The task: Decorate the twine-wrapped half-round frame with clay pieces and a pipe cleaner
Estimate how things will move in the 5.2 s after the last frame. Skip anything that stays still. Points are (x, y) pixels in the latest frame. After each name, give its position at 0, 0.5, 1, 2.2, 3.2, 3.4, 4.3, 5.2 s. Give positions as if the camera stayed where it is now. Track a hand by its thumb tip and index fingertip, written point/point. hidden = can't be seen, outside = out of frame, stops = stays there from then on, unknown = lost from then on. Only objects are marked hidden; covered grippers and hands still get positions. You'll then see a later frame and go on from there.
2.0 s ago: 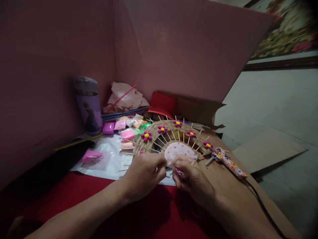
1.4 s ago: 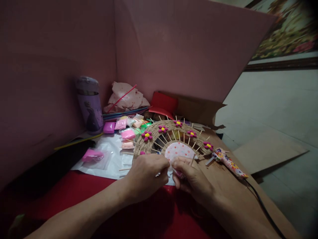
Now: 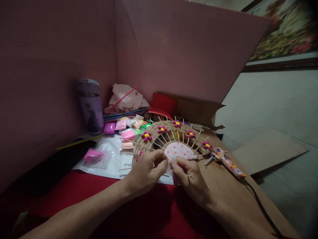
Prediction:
small clear zip bag of magenta clay: (170, 167) (177, 173) (168, 167) (174, 168) (168, 168) (171, 168) (171, 172) (172, 172)
thin wooden stick: hidden (181, 184) (179, 185) (193, 186) (185, 183) (186, 182) (186, 179) (192, 180)
left hand: (166, 161)/(167, 167) (171, 170)/(172, 167) (167, 162)/(166, 166) (166, 158)/(168, 161) (166, 155)/(163, 160) (171, 159)/(168, 164) (172, 162)/(171, 159) (171, 160)/(167, 166)
right hand: (171, 163)/(178, 178) (170, 169)/(176, 180) (171, 169)/(174, 179) (176, 166)/(175, 178) (171, 168)/(172, 177) (173, 167)/(174, 176) (172, 166)/(171, 177) (174, 166)/(174, 167)

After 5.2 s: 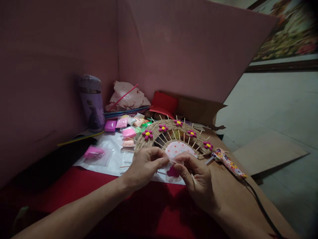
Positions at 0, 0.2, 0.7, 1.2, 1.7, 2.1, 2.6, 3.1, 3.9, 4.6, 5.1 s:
small clear zip bag of magenta clay: (172, 171) (172, 168) (172, 170) (171, 172) (171, 175) (173, 177) (174, 174) (174, 171) (173, 172) stops
thin wooden stick: (193, 179) (190, 173) (190, 175) (190, 178) (189, 184) (188, 187) (191, 179) (191, 175) stops
left hand: (172, 159)/(168, 164) (170, 157)/(167, 162) (169, 159)/(167, 163) (169, 159)/(166, 164) (171, 164)/(166, 169) (168, 167)/(167, 172) (169, 160)/(169, 160) (167, 159)/(170, 159) (168, 158)/(170, 155) (170, 162)/(166, 166) (165, 165)/(165, 168)
right hand: (175, 164)/(175, 166) (175, 163)/(173, 164) (176, 162)/(175, 170) (174, 164)/(174, 173) (174, 167)/(173, 174) (173, 169)/(171, 174) (174, 166)/(176, 173) (174, 163)/(174, 169) (174, 164)/(173, 170) (174, 165)/(173, 171) (172, 165)/(171, 167)

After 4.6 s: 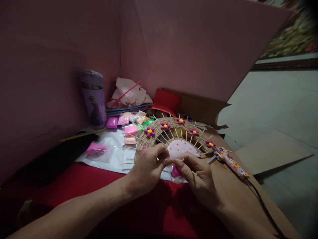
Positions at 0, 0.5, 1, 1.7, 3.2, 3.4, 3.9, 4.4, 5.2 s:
thin wooden stick: (194, 174) (193, 173) (195, 176) (192, 182) (190, 181) (192, 179) (194, 174) (196, 176) (200, 177)
left hand: (173, 159)/(169, 163) (168, 162)/(167, 166) (167, 165)/(169, 168) (172, 164)/(172, 166) (170, 163)/(172, 166) (170, 162)/(170, 165) (171, 166)/(170, 168) (175, 165)/(171, 164) (178, 166)/(173, 164)

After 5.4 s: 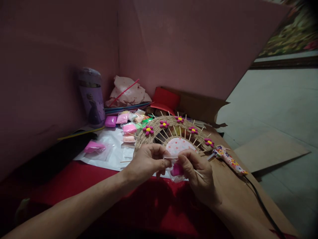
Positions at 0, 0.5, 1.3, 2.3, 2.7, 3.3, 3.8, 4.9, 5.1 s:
small clear zip bag of magenta clay: (176, 168) (176, 171) (175, 175) (176, 175) (178, 176) (177, 175) (177, 175) (178, 177) (178, 177)
thin wooden stick: (199, 175) (198, 176) (196, 179) (198, 180) (197, 179) (197, 180) (197, 180) (198, 183) (198, 183)
left hand: (177, 163)/(171, 162) (177, 159)/(172, 163) (179, 163)/(173, 165) (178, 156)/(172, 166) (176, 163)/(171, 167) (177, 165)/(172, 165) stops
right hand: (180, 158)/(177, 165) (179, 159)/(176, 165) (177, 162)/(175, 168) (178, 162)/(177, 170) (178, 162)/(178, 170) (178, 162)/(177, 170) (177, 163)/(179, 172) (177, 164)/(179, 176) (177, 164)/(179, 176)

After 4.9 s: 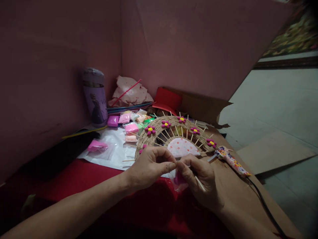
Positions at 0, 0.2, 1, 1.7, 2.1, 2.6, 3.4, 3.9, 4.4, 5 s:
small clear zip bag of magenta clay: (179, 177) (180, 177) (178, 175) (176, 179) (175, 179) (174, 179) (178, 172) (177, 168) (177, 167) (174, 166)
thin wooden stick: (200, 183) (200, 183) (195, 178) (193, 185) (190, 187) (188, 187) (195, 177) (197, 172) (196, 172) (198, 166)
left hand: (179, 166)/(176, 166) (180, 164)/(177, 165) (176, 162)/(174, 166) (179, 166)/(170, 169) (176, 167)/(170, 169) (175, 167)/(173, 167) (176, 161)/(175, 163) (177, 158)/(173, 152) (172, 157)/(172, 157) (161, 161)/(170, 151)
right hand: (179, 164)/(181, 176) (179, 163)/(181, 175) (178, 163)/(178, 171) (175, 168)/(176, 175) (173, 169)/(175, 176) (173, 169)/(174, 175) (176, 162)/(175, 169) (177, 160)/(177, 167) (177, 159)/(177, 163) (178, 157)/(178, 164)

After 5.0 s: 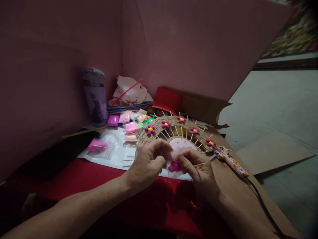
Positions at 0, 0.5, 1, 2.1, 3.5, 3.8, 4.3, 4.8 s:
small clear zip bag of magenta clay: (174, 165) (177, 161) (175, 162) (174, 162) (172, 167) (169, 169) (168, 173) (170, 172)
thin wooden stick: (198, 165) (201, 175) (206, 177) (203, 177) (203, 178) (199, 180) (195, 182) (194, 180)
left hand: (161, 161)/(170, 151) (174, 158)/(171, 166) (168, 158)/(170, 164) (176, 155)/(174, 158) (178, 155)/(177, 162) (178, 155)/(178, 146) (178, 159)/(175, 163) (175, 155)/(175, 162)
right hand: (178, 156)/(177, 163) (183, 157)/(182, 159) (185, 158)/(182, 164) (181, 160)/(180, 163) (180, 161)/(180, 172) (178, 163)/(177, 173) (176, 166)/(175, 175) (176, 165)/(176, 166)

